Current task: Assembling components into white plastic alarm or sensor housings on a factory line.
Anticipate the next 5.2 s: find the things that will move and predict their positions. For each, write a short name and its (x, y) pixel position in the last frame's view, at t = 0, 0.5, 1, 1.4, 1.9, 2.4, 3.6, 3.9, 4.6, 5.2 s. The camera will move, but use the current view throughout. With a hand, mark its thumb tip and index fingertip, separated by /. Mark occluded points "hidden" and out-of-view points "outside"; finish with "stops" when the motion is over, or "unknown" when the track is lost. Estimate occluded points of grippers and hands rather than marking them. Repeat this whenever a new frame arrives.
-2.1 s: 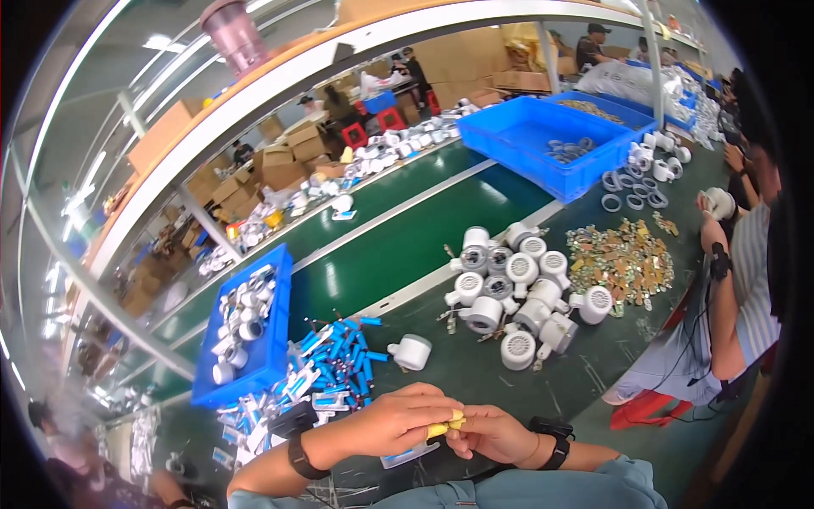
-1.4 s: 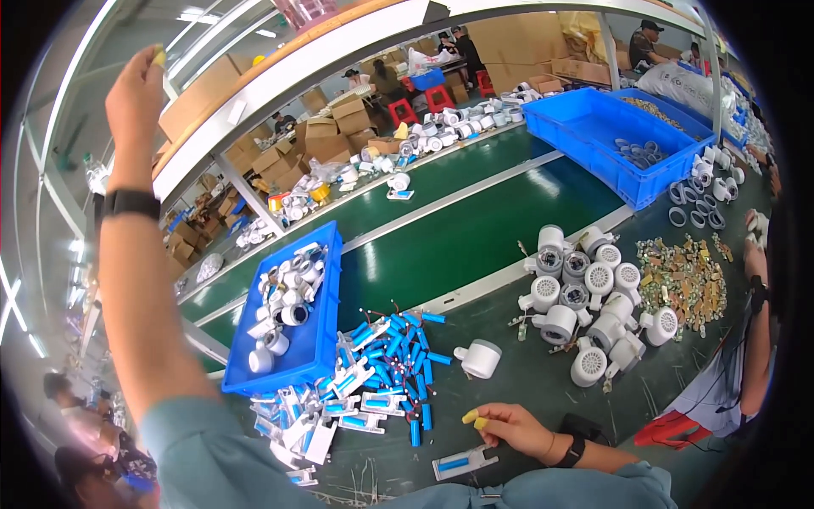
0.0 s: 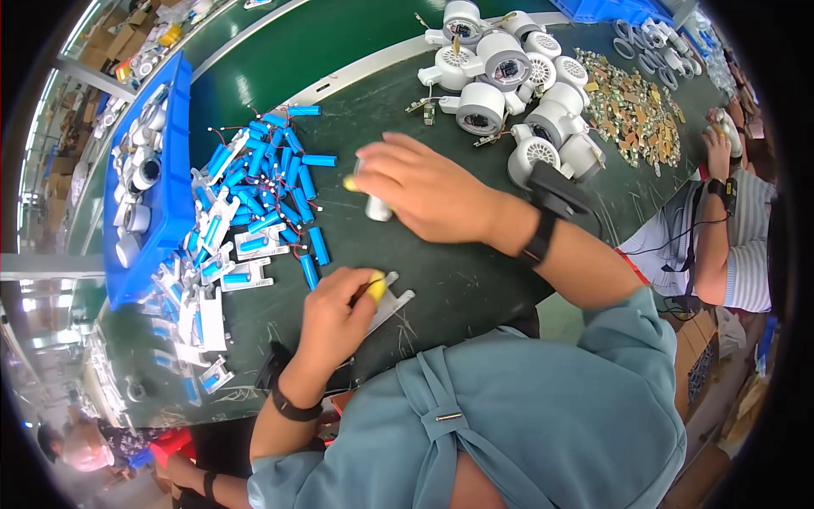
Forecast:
white round housing with wired circuit board: (376, 191) (413, 164) (407, 161) (424, 180) (418, 213) (418, 217) (417, 222) (417, 223) (413, 220) (406, 216)
white holder with blue battery: (385, 305) (364, 316) (367, 313) (369, 321) (413, 318) (414, 320) hidden hidden hidden hidden
left hand: (376, 293)/(380, 276) (349, 301)/(352, 289) (354, 299)/(355, 285) (359, 299)/(365, 290) (398, 307)/(405, 290) (402, 305)/(408, 288) (406, 317)/(410, 296) (406, 318)/(411, 295) (404, 300)/(396, 277) (389, 294)/(386, 270)
right hand: (393, 201)/(365, 186) (456, 218)/(459, 179) (454, 187)/(443, 188) (468, 227)/(437, 219) (432, 293)/(420, 297) (434, 301)/(425, 313) (435, 304)/(434, 316) (431, 303)/(424, 311) (449, 278)/(448, 246) (430, 271)/(435, 267)

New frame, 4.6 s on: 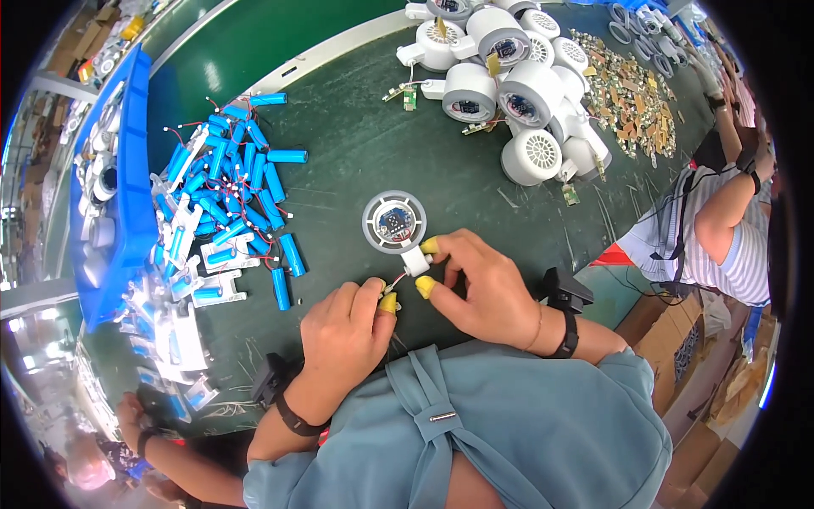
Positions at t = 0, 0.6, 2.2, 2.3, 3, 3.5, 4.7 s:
white round housing with wired circuit board: (394, 223) (385, 218) (121, 358) (114, 359) (115, 367) stops
white round housing with wired circuit board: (532, 157) (532, 157) (532, 157) (532, 157) (532, 157) (533, 156) (429, 197)
white holder with blue battery: (216, 290) (216, 290) (216, 290) (216, 290) (217, 290) (303, 328) (331, 333)
left hand: (388, 308)/(378, 286) (372, 302)/(368, 278) (115, 383)/(123, 380) (115, 380)/(124, 377) (249, 316)/(238, 292) (285, 338)/(278, 314) (316, 325)/(318, 308)
right hand: (436, 284)/(434, 250) (416, 278)/(420, 272) (448, 264)/(437, 263) (448, 262)/(437, 261) (447, 270)/(440, 266) (524, 180)/(555, 140) (422, 282)/(415, 278)

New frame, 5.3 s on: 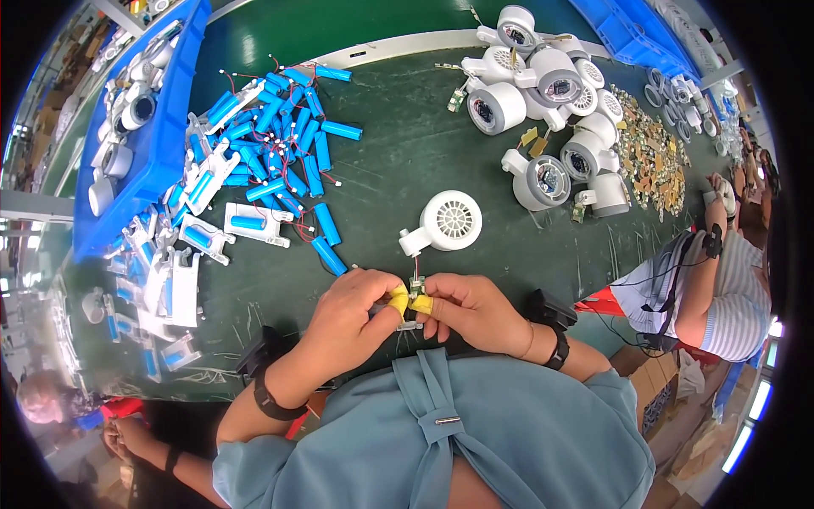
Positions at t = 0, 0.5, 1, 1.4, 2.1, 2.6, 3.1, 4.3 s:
white round housing with wired circuit board: (450, 220) (444, 224) (448, 220) (447, 218) (448, 218) (433, 239) (117, 296) (90, 266)
white holder with blue battery: (404, 319) (403, 318) (329, 305) (366, 308) (368, 306) (369, 330) (113, 339) hidden
left hand: (390, 308)/(395, 292) (388, 304)/(393, 291) (389, 313)/(393, 295) (380, 303)/(382, 277) (384, 303)/(390, 276) (377, 319)/(381, 299) (95, 319)/(99, 311) (338, 308)/(344, 283)
right hand: (424, 302)/(411, 306) (420, 305)/(414, 307) (414, 300)/(409, 292) (427, 307)/(424, 295) (442, 260)/(463, 198) (429, 279)/(442, 217) (438, 280)/(425, 242) (437, 291)/(426, 258)

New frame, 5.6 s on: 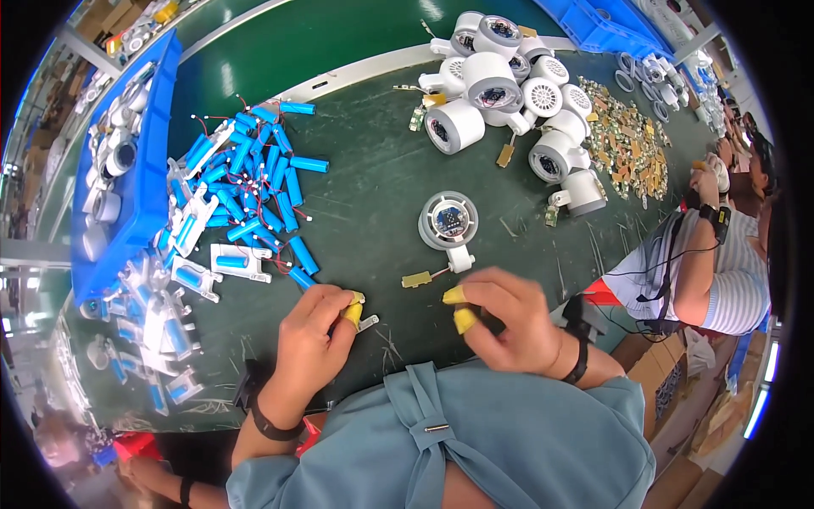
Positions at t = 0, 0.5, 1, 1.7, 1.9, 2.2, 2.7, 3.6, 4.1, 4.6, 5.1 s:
white round housing with wired circuit board: (449, 221) (448, 222) (454, 215) (397, 246) (397, 245) (397, 247) (392, 240) (392, 241) (392, 242) (392, 240) (395, 285)
white holder with blue battery: (360, 319) (370, 327) (360, 341) hidden hidden hidden hidden hidden hidden (359, 338) (388, 357)
left hand: (343, 315)/(349, 297) (352, 317)/(360, 300) (366, 316)/(373, 308) (390, 335)/(397, 320) (391, 340)/(401, 325) (389, 340)/(398, 324) (382, 334)/(383, 322) (383, 337)/(383, 308) (380, 330)/(384, 305) (379, 333)/(379, 313) (387, 337)/(399, 336)
right hand: (472, 310)/(449, 291) (444, 292)/(428, 281) (476, 273)/(456, 262) (426, 327)/(403, 316) (425, 331)/(407, 324) (423, 332)/(411, 330) (413, 328)/(405, 322) (414, 330)/(397, 311) unknown

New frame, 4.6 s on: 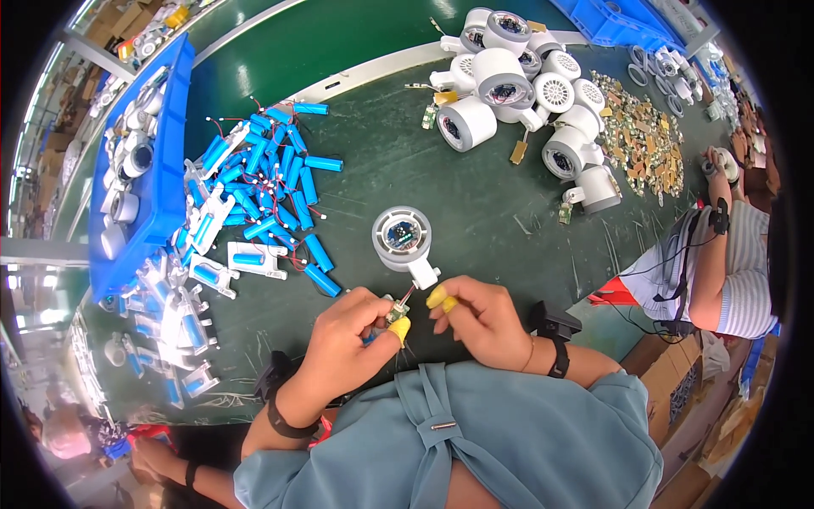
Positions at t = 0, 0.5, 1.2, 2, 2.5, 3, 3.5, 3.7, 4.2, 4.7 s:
white round housing with wired circuit board: (402, 238) (404, 283) (419, 358) (213, 421) (111, 329) (110, 309) hidden hidden hidden hidden
white holder with blue battery: (371, 336) (398, 354) (361, 394) hidden hidden (121, 349) hidden hidden hidden hidden
white holder with blue battery: (198, 380) (198, 380) (198, 380) (198, 380) (198, 380) (239, 382) (292, 332) (292, 332) (334, 348) (338, 352)
left hand: (391, 331)/(391, 311) (397, 334)/(408, 334) (354, 420)/(358, 403) (241, 440)/(247, 416) (107, 343)/(107, 339) (222, 382)/(197, 368) (267, 298)/(259, 269) (250, 310)/(246, 291) (315, 350)/(308, 324) (310, 327)/(312, 315)
right hand: (448, 308)/(427, 298) (422, 331)/(406, 328) (405, 381)/(400, 301) (425, 368)/(404, 309) (427, 331)/(396, 289) (430, 330)/(401, 296) (442, 333)/(417, 303) (453, 328)/(431, 301) (440, 333)/(422, 314) (518, 282)/(508, 267)

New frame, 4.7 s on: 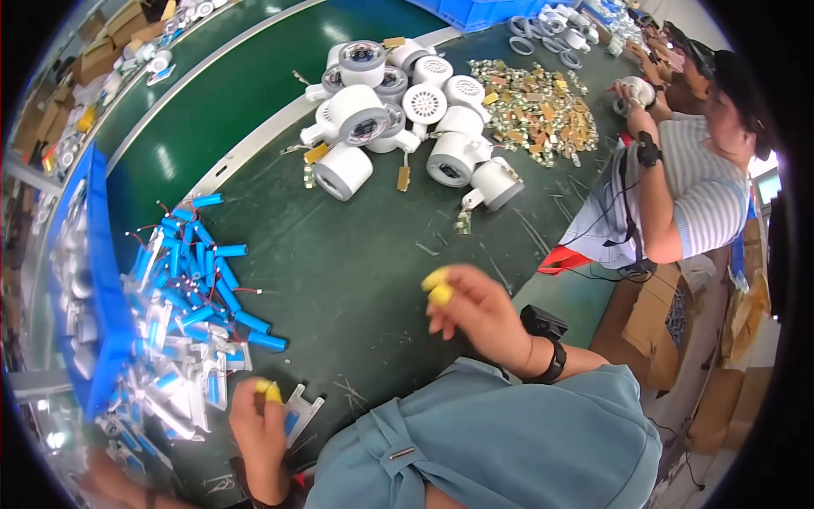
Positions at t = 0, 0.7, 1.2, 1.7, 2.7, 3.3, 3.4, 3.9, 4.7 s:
white round housing with wired circuit board: (496, 185) (346, 288) (298, 311) (299, 309) (293, 309) (293, 309) (296, 312) (317, 323) (346, 450)
white holder with blue battery: (296, 415) (326, 410) (325, 413) (324, 407) (307, 407) (318, 399) (319, 401) (324, 402) (266, 461)
left hand: (271, 397)/(270, 386) (310, 396)/(313, 380) (331, 393)/(327, 377) (323, 388)/(316, 373) (314, 388)/(310, 371) (308, 386)/(298, 362) (306, 389)/(299, 364) (310, 393)/(307, 368) (340, 489)/(336, 464)
right hand: (443, 302)/(429, 291) (365, 348)/(356, 361) (358, 372)/(349, 381) (349, 374)/(342, 376) (340, 380)/(333, 372) (326, 333)/(303, 277) (326, 338)/(304, 286) (338, 346)/(315, 294) (379, 461)/(376, 449)

